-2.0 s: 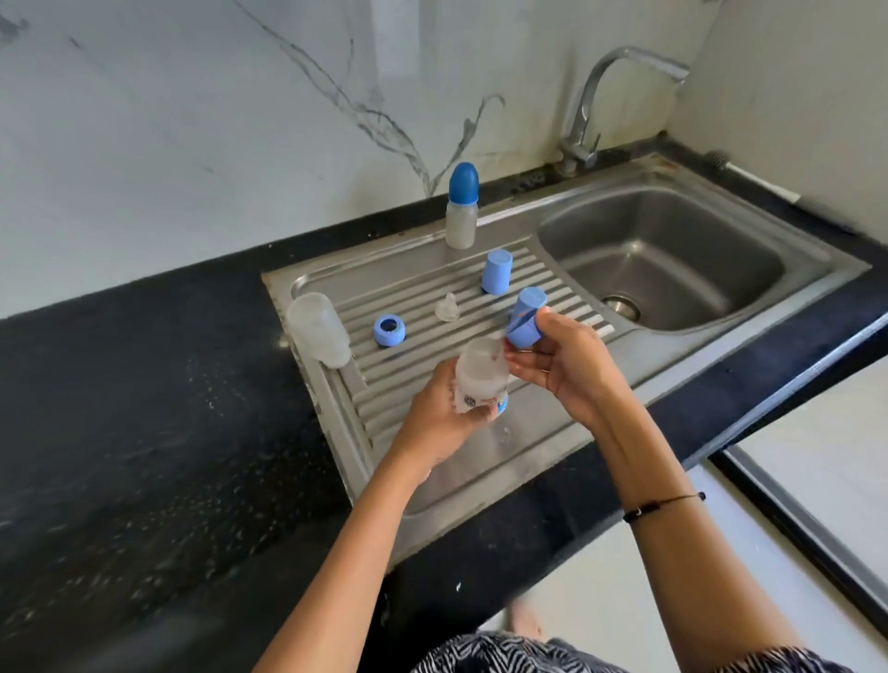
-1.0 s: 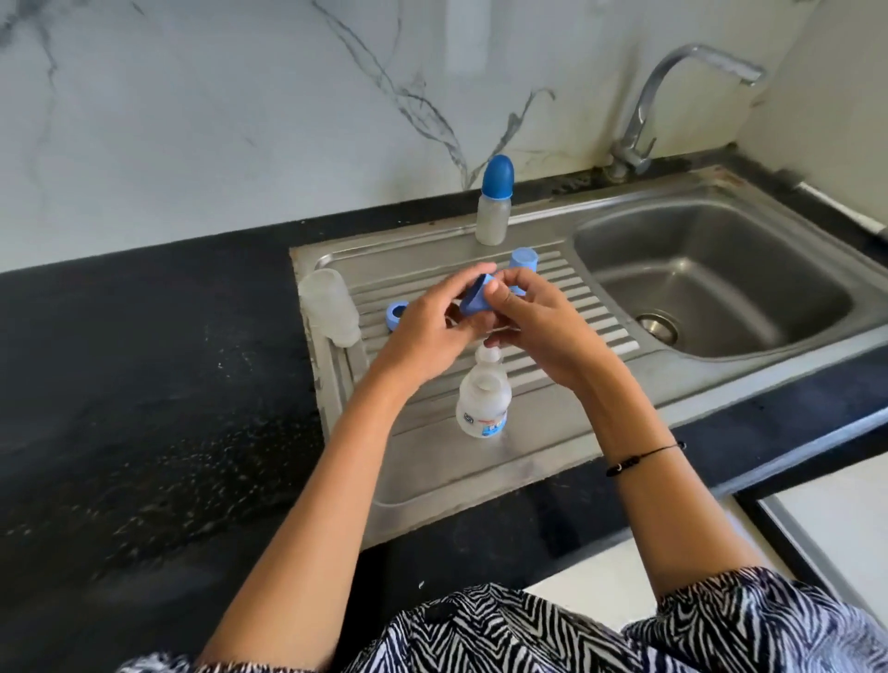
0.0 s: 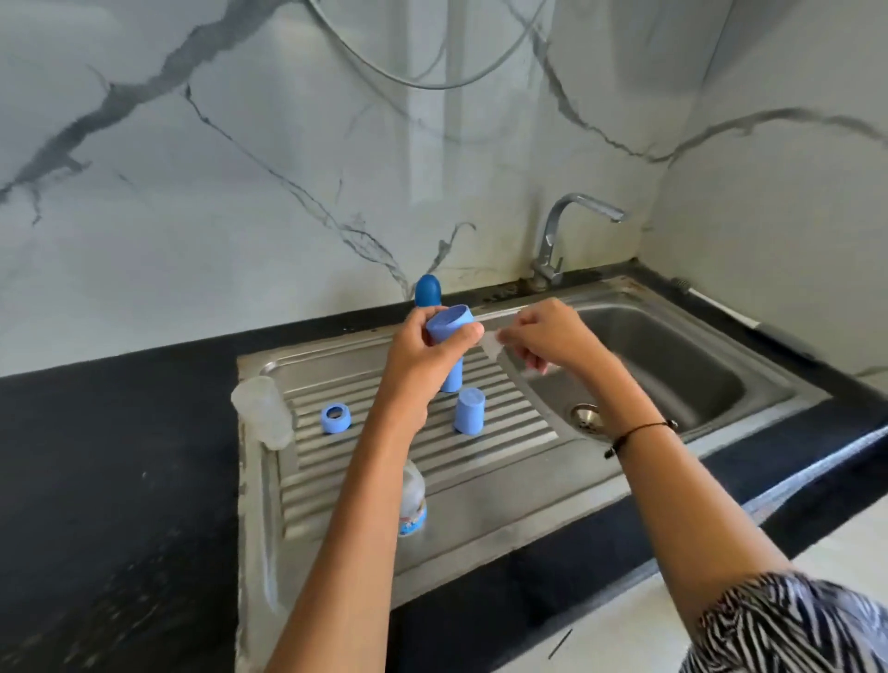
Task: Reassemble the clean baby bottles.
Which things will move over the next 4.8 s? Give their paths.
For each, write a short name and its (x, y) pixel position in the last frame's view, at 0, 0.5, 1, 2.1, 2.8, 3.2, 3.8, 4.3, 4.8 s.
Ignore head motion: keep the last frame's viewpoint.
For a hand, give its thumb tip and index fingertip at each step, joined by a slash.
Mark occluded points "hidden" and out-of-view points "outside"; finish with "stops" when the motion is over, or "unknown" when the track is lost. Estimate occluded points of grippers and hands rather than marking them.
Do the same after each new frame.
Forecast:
blue screw ring: (450, 325) (481, 379) (468, 340) (451, 326) (442, 334) (439, 334) (445, 336) (438, 336) (425, 351)
clear silicone nipple: (491, 341) (511, 348) (499, 298) hidden hidden (442, 344) (457, 343) (443, 343) (448, 351)
left hand: (481, 321)/(462, 309) (515, 374)/(493, 358) (498, 337)/(478, 321) (484, 322)/(461, 296) (432, 316)/(451, 331) (426, 316)/(439, 341) (443, 328)/(460, 329) (424, 331)/(444, 335) (412, 335)/(430, 342)
right hand: (500, 336)/(512, 351) (524, 353)/(531, 355) (498, 294)/(497, 294) (478, 302)/(468, 292) (446, 347)/(450, 358) (448, 360)/(438, 369) (449, 348)/(463, 334) (446, 348)/(449, 365) (430, 361)/(441, 351)

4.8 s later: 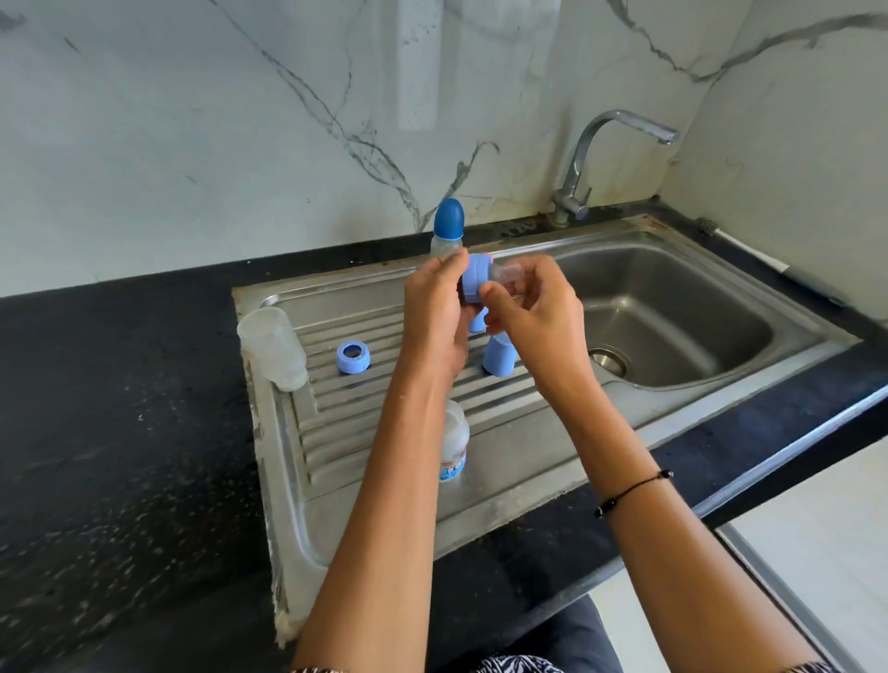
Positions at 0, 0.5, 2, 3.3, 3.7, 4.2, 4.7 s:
blue screw ring: (476, 278) (485, 275) (474, 264) (478, 281) (474, 279) (464, 288) (457, 289)
clear silicone nipple: (505, 276) hidden (500, 263) hidden (490, 282) (483, 284) (475, 285)
left hand: (461, 257)/(481, 267) (476, 258)/(483, 275) (466, 263)/(483, 263) (469, 265)/(480, 270) (468, 268)/(479, 267) (461, 258)/(469, 275) (444, 269)/(460, 275)
right hand: (485, 288)/(501, 276) (496, 275)/(505, 277) (473, 262)/(496, 256) (496, 289)/(495, 294) (476, 290)/(493, 271) (469, 284)/(480, 294) (456, 287)/(466, 278)

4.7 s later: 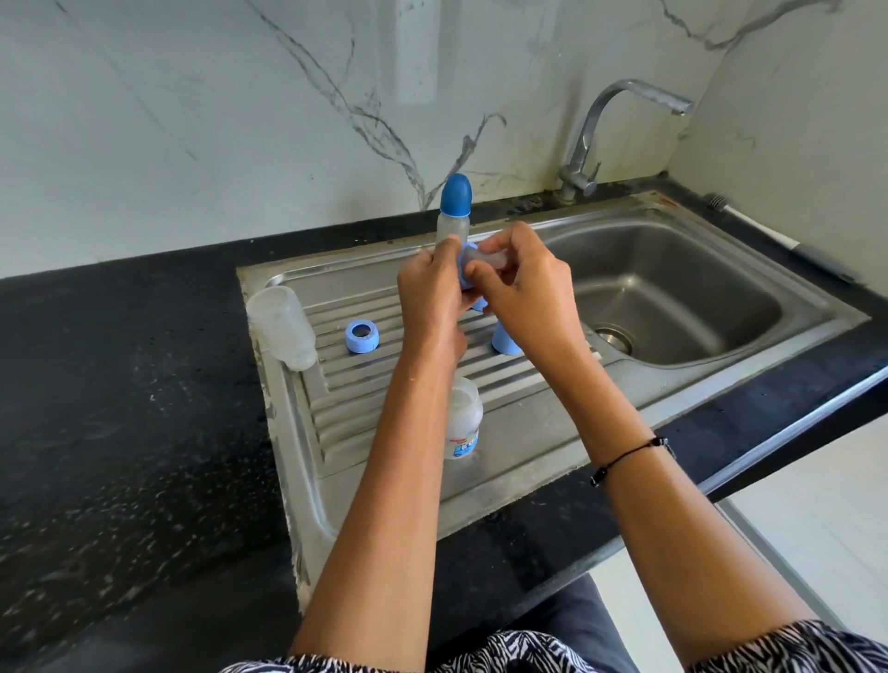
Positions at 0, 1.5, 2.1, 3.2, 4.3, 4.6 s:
small printed baby bottle: (463, 419) (506, 328) (538, 334) (509, 332) (500, 322) (495, 325)
blue screw ring: (470, 265) (526, 290) (544, 280) (509, 288) (511, 273) (514, 280)
clear silicone nipple: (490, 261) (526, 260) (545, 248) (502, 263) (516, 247) (521, 264)
light blue bottle cap: (505, 339) (505, 339) (505, 339) (505, 339) (567, 250) (561, 222)
left hand: (458, 244)/(474, 250) (542, 329)/(460, 223) (559, 319)/(470, 214) (531, 317)/(469, 232) (533, 305)/(503, 252) (540, 310)/(512, 262)
right hand: (471, 262)/(481, 254) (484, 280)/(522, 277) (547, 273)/(515, 265) (533, 266)/(522, 283) (563, 255)/(570, 237) (564, 246)/(538, 195)

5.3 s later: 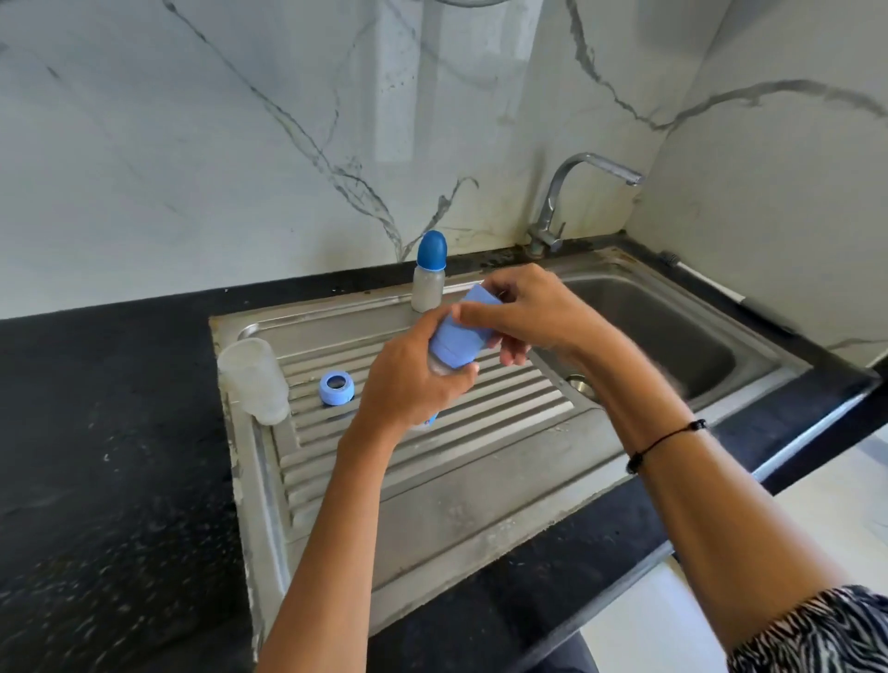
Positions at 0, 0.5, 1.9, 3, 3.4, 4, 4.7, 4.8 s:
small printed baby bottle: (434, 383) (420, 364) (395, 297) stops
plain frosted baby bottle: (254, 380) (254, 380) (254, 380) (278, 334) (388, 346) (466, 390) (483, 448) (481, 447)
blue screw ring: (451, 350) (420, 340) (396, 279) stops
blue screw ring: (336, 387) (336, 387) (336, 387) (353, 354) (459, 371) (510, 377) (517, 399) (513, 394)
light blue bottle cap: (466, 325) (417, 300) (397, 254) stops
left hand: (479, 361)/(459, 309) (444, 360)/(414, 302) (388, 321)/(371, 282) (288, 320)/(265, 281) (387, 333)/(362, 323) (471, 405)/(451, 377) (499, 477)/(477, 418) (506, 490)/(475, 412)
right hand: (451, 309)/(470, 315) (403, 334)/(410, 310) (403, 269)/(416, 272) (338, 355)/(350, 344) (453, 371)/(456, 363) (507, 371)/(497, 358) (513, 392)/(504, 383) (511, 385)/(504, 379)

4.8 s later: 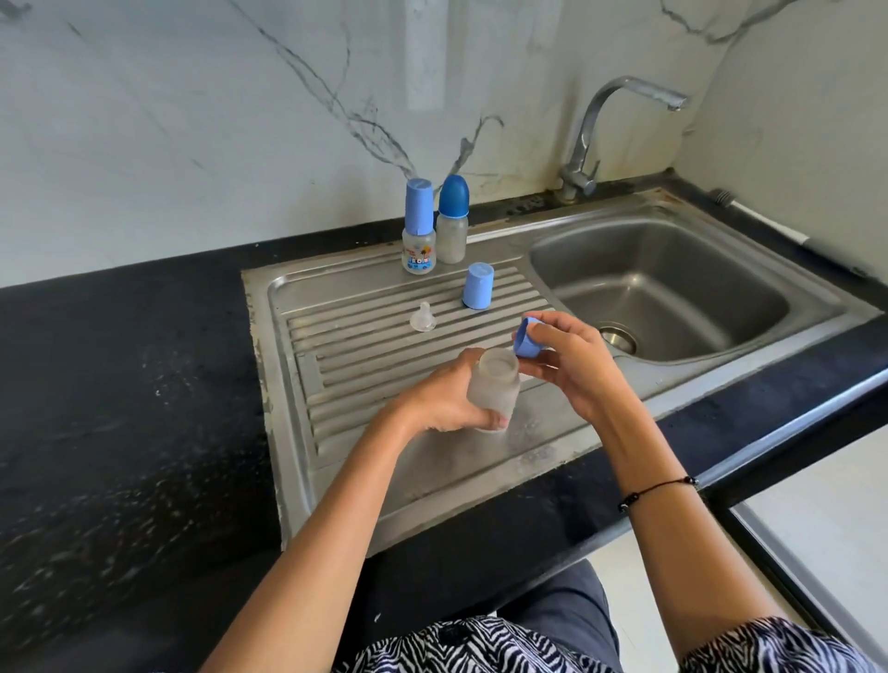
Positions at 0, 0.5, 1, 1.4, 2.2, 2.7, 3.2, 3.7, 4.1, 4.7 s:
blue screw ring: (529, 337) (418, 313) (394, 302) (446, 280) (444, 266) (431, 260) (430, 265) (432, 244) (412, 255) (416, 271)
clear silicone nipple: (423, 318) (424, 309) (424, 299) (478, 270) (454, 246) (440, 251) (430, 255) (420, 258) (412, 261) (435, 266)
left hand: (516, 428)/(490, 356) (416, 294)/(423, 311) (394, 282)/(402, 295) (444, 258)/(452, 276) (471, 258)/(453, 232) (461, 256)/(434, 223) (468, 260)/(452, 234) (422, 227)/(438, 232) (393, 231)/(420, 256) (415, 233)/(430, 244)
right hand: (525, 327)/(518, 322) (429, 317)/(411, 289) (426, 292)/(419, 287) (481, 272)/(487, 275) (456, 253)/(446, 241) (445, 251)/(439, 246) (435, 243)/(439, 269) (441, 251)/(452, 244) (432, 275)/(435, 284) (426, 269)/(429, 256)

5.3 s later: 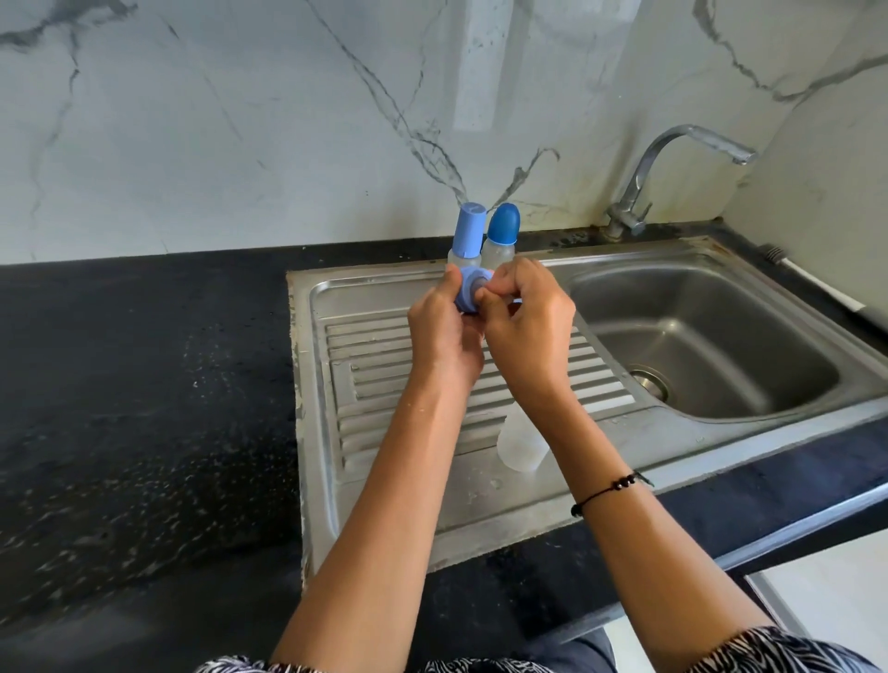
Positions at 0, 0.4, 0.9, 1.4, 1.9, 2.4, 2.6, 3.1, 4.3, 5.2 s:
plain frosted baby bottle: (520, 440) (520, 440) (520, 440) (520, 440) (543, 417) (565, 383) (560, 381) (525, 375) (506, 382) (477, 338)
blue screw ring: (473, 287) (471, 289) (475, 287) (551, 357) (563, 372) (590, 328) (579, 321) (536, 322) (526, 331) (478, 292)
clear silicone nipple: (480, 289) (494, 289) (485, 288) (564, 336) (573, 347) (598, 302) (593, 295) (550, 298) (539, 310) (480, 269)
light blue bottle cap: (525, 317) (525, 317) (525, 317) (525, 317) (525, 317) (525, 317) (525, 317) (525, 317) (525, 317) (536, 288)
left hand: (460, 268)/(486, 272) (462, 262)/(484, 269) (460, 277)/(482, 273) (526, 329)/(533, 348) (574, 425)/(554, 352) (608, 364)/(561, 279) (598, 362)/(540, 280) (567, 356)/(492, 294) (534, 370)/(481, 305) (510, 313)/(478, 301)
right hand: (491, 291)/(493, 298) (492, 293)/(482, 278) (486, 289)/(491, 287) (538, 354)/(557, 345) (548, 371)/(548, 365) (563, 301)/(562, 321) (615, 305)/(573, 299) (551, 328)/(541, 320) (513, 315)/(490, 333) (527, 264)/(536, 282)

